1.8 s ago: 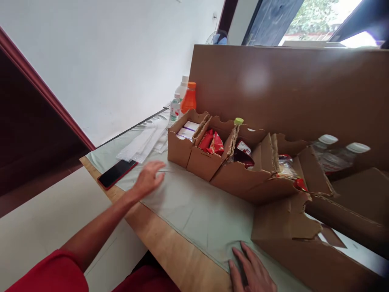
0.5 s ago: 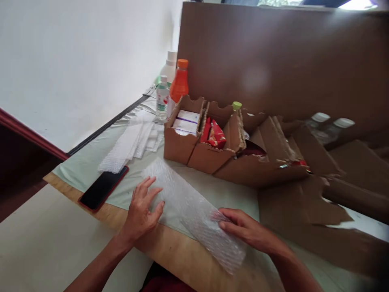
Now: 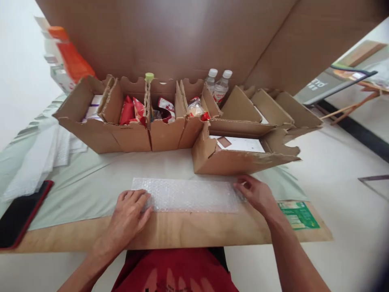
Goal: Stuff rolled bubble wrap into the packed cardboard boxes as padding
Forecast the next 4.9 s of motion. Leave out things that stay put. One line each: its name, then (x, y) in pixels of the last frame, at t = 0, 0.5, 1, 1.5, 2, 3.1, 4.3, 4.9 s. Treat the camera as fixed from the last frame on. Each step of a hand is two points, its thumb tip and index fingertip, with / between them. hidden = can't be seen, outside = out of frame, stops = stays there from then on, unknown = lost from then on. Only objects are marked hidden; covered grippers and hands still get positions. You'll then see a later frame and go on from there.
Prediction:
bubble wrap strip: (185, 195) (186, 194) (186, 198) (189, 217) (188, 212) (179, 197) (181, 216) (174, 223)
left hand: (147, 203)/(151, 197) (164, 200)/(167, 184) (137, 194)/(133, 190) (157, 157)/(160, 157) (176, 217)/(185, 197) (169, 220)/(175, 206) (168, 219)/(174, 208) (167, 222)/(162, 202)
right hand: (236, 182)/(235, 180) (195, 201)/(191, 186) (225, 187)/(223, 186) (220, 239)/(218, 218) (204, 239)/(193, 235) (191, 217)/(184, 216) (192, 228)/(188, 216) (186, 226)/(181, 215)

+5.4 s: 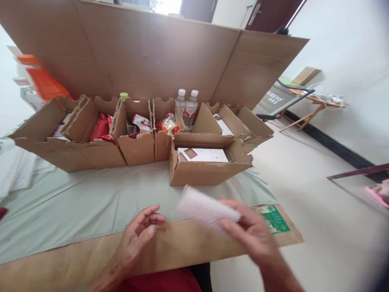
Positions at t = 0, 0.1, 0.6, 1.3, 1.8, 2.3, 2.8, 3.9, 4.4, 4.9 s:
bubble wrap strip: (207, 209) (243, 172) (233, 154) (233, 158) (235, 170) (228, 173) (236, 189) (214, 180) hidden hidden
cardboard box with white carton: (207, 161) (207, 161) (207, 161) (207, 161) (211, 169) (199, 180) (213, 178) (211, 154) (199, 125) (199, 125)
left hand: (155, 223)/(159, 209) (158, 218)/(159, 207) (160, 223)/(166, 216) (163, 207)/(168, 194) (183, 194)/(173, 167) (160, 205)/(149, 177) (176, 183)/(170, 163) (193, 194)/(190, 174) (188, 197)/(190, 179) (188, 198)/(193, 182)
right hand: (217, 217)/(212, 206) (249, 178)/(243, 171) (238, 150)/(241, 153) (262, 151)/(255, 152) (227, 188)/(229, 184) (213, 196)/(218, 192) (224, 211)/(229, 206) (211, 188)/(215, 187) (191, 168)/(190, 160) (176, 146)/(174, 133)

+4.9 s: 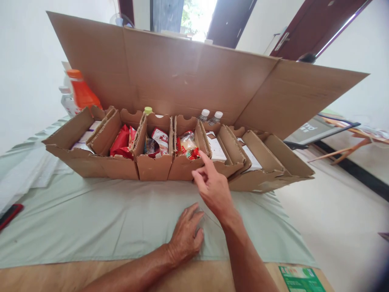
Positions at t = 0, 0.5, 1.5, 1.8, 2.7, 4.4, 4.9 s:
cardboard box with red and clear snack bag: (188, 148) (202, 202) (232, 215) (230, 216) (231, 215) (245, 198) (245, 198)
left hand: (198, 232)/(206, 214) (155, 245)/(162, 232) (182, 227)/(183, 203) (181, 165)/(187, 161) (185, 176)/(188, 172) (104, 229)/(114, 216) outside/(3, 195)
right hand: (194, 173)/(194, 157) (229, 247)/(217, 247) (253, 257)/(251, 242) (289, 244)/(278, 233) (303, 235)/(285, 223) (150, 256)/(146, 243) unknown

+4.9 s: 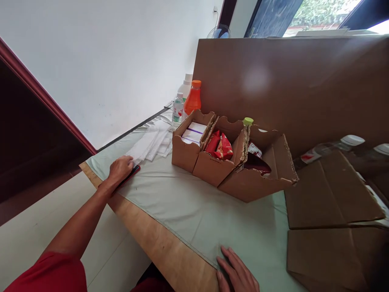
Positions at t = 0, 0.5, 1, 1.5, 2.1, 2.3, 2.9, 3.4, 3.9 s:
bubble wrap strip: (140, 149) (131, 155) (217, 254) outside outside outside outside (256, 276) (248, 268)
left hand: (133, 162)/(135, 161) (138, 158)/(139, 158) (224, 289)/(232, 278) (231, 284)/(245, 280) (218, 268)/(229, 259) (203, 242)/(205, 231) (243, 236)/(257, 220) (215, 287)/(228, 279) (221, 284)/(228, 265)

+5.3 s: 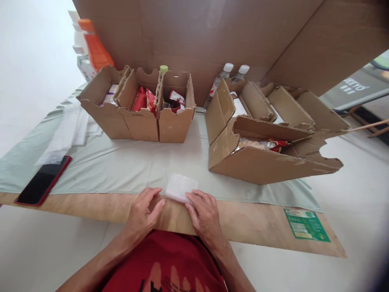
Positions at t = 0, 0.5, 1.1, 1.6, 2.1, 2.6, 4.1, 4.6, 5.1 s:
bubble wrap strip: (181, 188) (178, 205) (286, 189) (302, 162) (291, 163) (287, 178) (222, 182) (217, 175) hidden
cardboard box with red and clear snack bag: (267, 152) (267, 152) (267, 152) (283, 151) (289, 144) (272, 162) (230, 158) (228, 151) (212, 103)
left hand: (162, 199)/(164, 193) (175, 203)/(176, 197) (220, 180)/(227, 155) (244, 163)/(256, 163) (241, 161)/(239, 131) (236, 179)/(220, 148) (209, 202)/(198, 163) (201, 191)/(199, 160) (194, 154)/(187, 143)
right hand: (190, 202)/(184, 195) (189, 212)/(194, 194) (308, 203)/(315, 180) (304, 155)/(311, 162) (363, 157)/(358, 150) (292, 192)/(305, 176) (232, 194)/(231, 192) (226, 192)/(227, 187) (219, 170)/(219, 161)

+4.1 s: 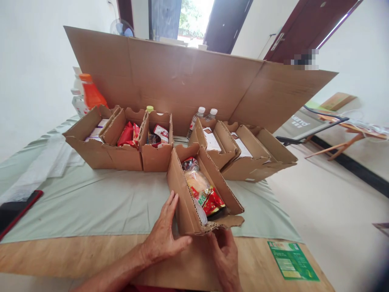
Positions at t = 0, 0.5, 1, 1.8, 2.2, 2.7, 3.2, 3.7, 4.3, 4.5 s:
bubble wrap strip: (200, 213) (195, 206) hidden hidden hidden hidden hidden hidden hidden hidden
cardboard box with red and clear snack bag: (202, 191) (200, 183) (185, 138) stops
cardboard box with maroon pouch: (157, 141) (157, 141) (157, 141) (157, 141) (157, 141) (156, 154) (188, 208) (200, 186) (214, 174) (214, 174)
left hand: (188, 238)/(176, 194) (179, 225)/(177, 191) (173, 184)/(168, 172) (179, 193)/(174, 178) (149, 233)/(156, 227) (136, 240)/(142, 224) (143, 228)/(136, 199) (168, 208)/(164, 184) (160, 236)/(169, 214) (120, 217)/(130, 205)
right hand: (208, 228)/(209, 224) (204, 225)/(206, 219) (198, 200)/(198, 190) (194, 203)/(190, 198) (167, 159)/(164, 144) (167, 178)/(165, 180) (237, 256)/(246, 228) (211, 208)/(217, 199) (215, 212)/(225, 204) unknown

